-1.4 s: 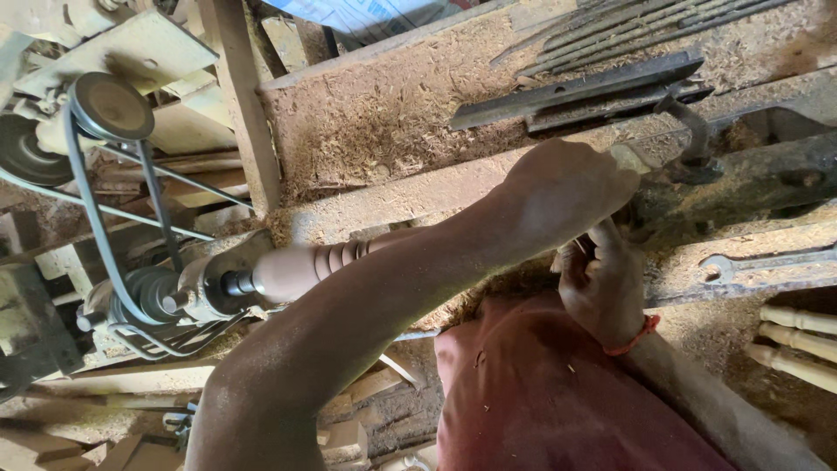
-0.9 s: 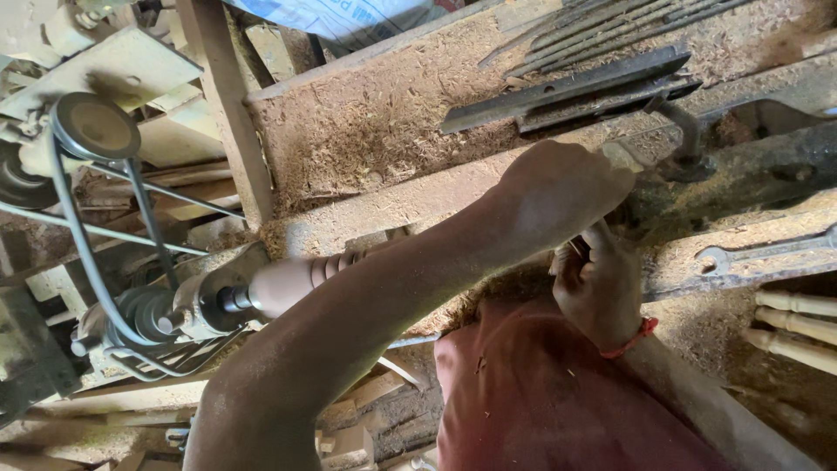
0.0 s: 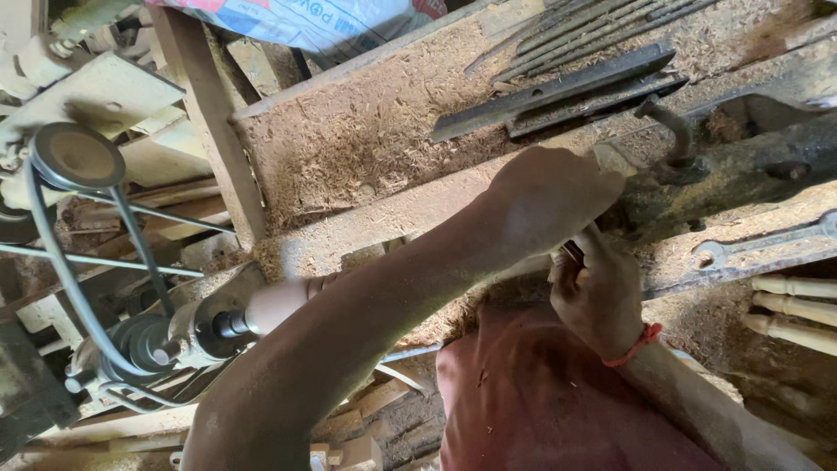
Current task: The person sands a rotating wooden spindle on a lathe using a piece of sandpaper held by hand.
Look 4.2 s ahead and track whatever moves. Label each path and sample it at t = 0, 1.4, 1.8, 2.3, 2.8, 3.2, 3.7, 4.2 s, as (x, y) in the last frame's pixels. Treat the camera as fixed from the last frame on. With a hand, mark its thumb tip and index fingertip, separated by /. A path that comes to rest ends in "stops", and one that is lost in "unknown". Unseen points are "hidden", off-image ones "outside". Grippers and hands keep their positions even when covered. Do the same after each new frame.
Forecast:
small reddish-brown sandpaper piece: (573, 250) (754, 278) (693, 295) (653, 285) (637, 308) (614, 309) (625, 309) (631, 304)
left hand: (586, 213)/(593, 188) (602, 306)/(600, 301) (572, 349)/(571, 342) (589, 317)/(619, 300) (622, 316)/(622, 314) (602, 321)/(607, 315) (612, 315)/(621, 310) (638, 317)/(642, 315)
right hand: (565, 250)/(554, 223) (762, 293)/(740, 292) (696, 307)/(682, 306) (652, 294)/(630, 286) (630, 317)/(612, 305) (634, 304)/(620, 304) (631, 318)/(632, 309) (648, 323)/(651, 310)

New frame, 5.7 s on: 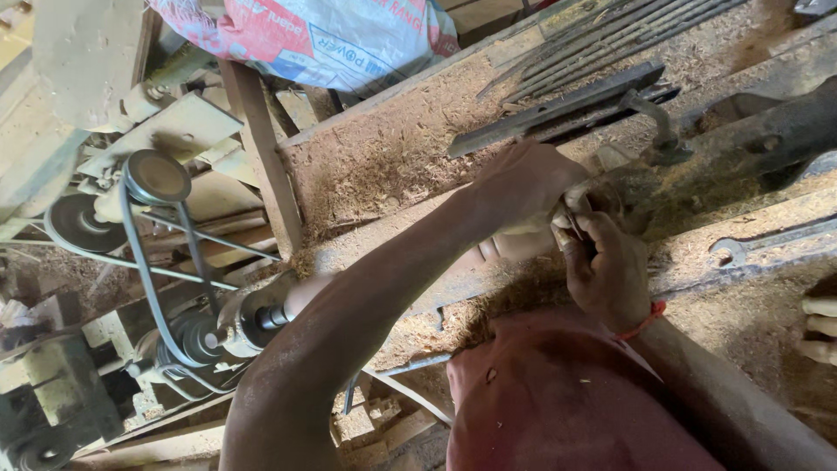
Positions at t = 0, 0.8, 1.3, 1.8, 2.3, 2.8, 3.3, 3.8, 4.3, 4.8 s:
small reddish-brown sandpaper piece: (573, 220) (571, 220) (565, 223) (567, 222) (510, 276) (475, 270) (481, 259) (481, 254) stops
left hand: (558, 196)/(578, 187) (562, 213)/(592, 188) (562, 214)/(584, 197) (559, 211)/(584, 192) (504, 254)/(508, 255) (461, 284)/(472, 267) (467, 279)/(474, 254) (464, 273)/(473, 251) (473, 270)/(475, 258) (469, 276)/(475, 256)
right hand: (562, 232)/(571, 223) (562, 228)/(567, 214) (565, 240)/(566, 210) (558, 228)/(564, 204) (515, 300)/(520, 269) (482, 298)/(482, 267) (490, 291)/(493, 259) (490, 290)/(490, 260) (490, 290)/(492, 262) (492, 297)/(494, 265)

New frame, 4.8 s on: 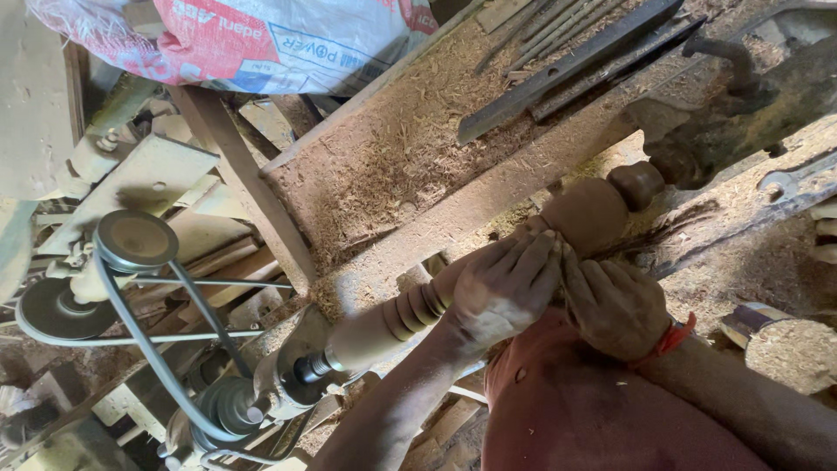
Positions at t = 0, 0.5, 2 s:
left hand: (548, 272)/(550, 247) (558, 256)/(548, 247) (571, 364)/(579, 354)
right hand: (569, 285)/(565, 249) (570, 285)/(564, 253) (665, 357)/(656, 324)

